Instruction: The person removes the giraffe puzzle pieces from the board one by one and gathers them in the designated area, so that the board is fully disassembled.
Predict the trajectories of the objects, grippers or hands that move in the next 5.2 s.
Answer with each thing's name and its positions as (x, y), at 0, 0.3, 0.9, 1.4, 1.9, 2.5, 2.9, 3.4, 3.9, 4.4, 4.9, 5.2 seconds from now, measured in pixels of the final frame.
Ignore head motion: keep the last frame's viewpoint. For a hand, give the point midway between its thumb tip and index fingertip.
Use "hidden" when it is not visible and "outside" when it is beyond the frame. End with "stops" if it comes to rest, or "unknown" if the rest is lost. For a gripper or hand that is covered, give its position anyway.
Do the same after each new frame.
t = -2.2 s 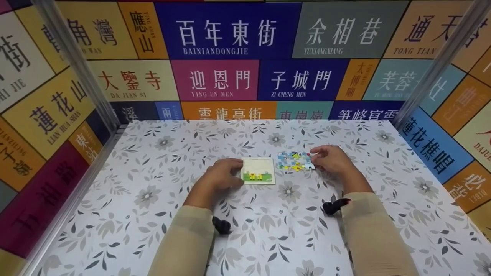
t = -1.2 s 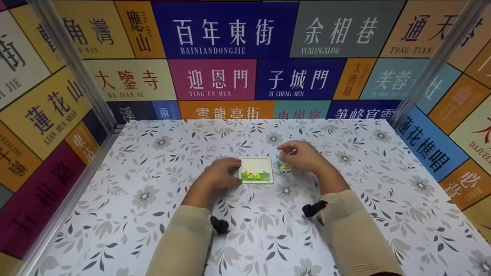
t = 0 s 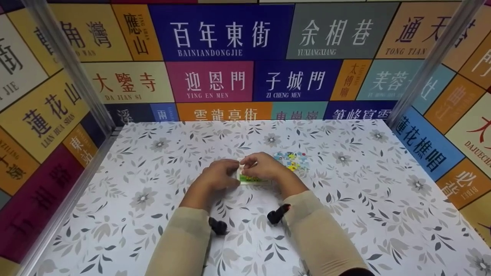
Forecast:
green and yellow corner puzzle piece: (243, 178) (243, 177) (243, 178) (244, 176) (243, 176) (260, 162) (278, 166) (281, 174) stops
right hand: (246, 165) (248, 171) (250, 175) (251, 174) (251, 174) (267, 158) (285, 162) (286, 170) (286, 171) (270, 164) (255, 168) (256, 173)

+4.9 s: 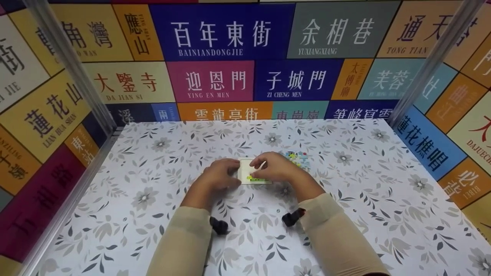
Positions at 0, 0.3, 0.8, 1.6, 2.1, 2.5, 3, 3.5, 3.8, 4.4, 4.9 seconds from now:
yellow giraffe-body puzzle piece: (253, 178) (253, 177) (253, 177) (254, 177) (252, 174) (268, 164) (292, 167) (293, 174) stops
right hand: (256, 167) (257, 173) (259, 173) (258, 176) (257, 171) (273, 161) (298, 164) (300, 171) (292, 168) (268, 169) (268, 173)

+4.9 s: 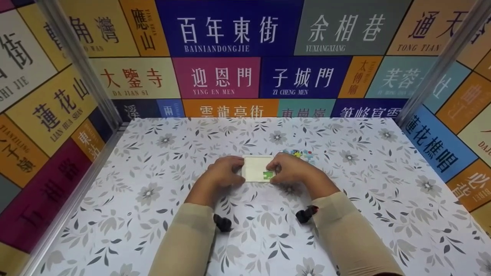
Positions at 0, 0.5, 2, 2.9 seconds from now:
green corner puzzle piece: (269, 175) (268, 174) (295, 167) (312, 174)
right hand: (273, 171) (273, 172) (301, 162) (319, 170)

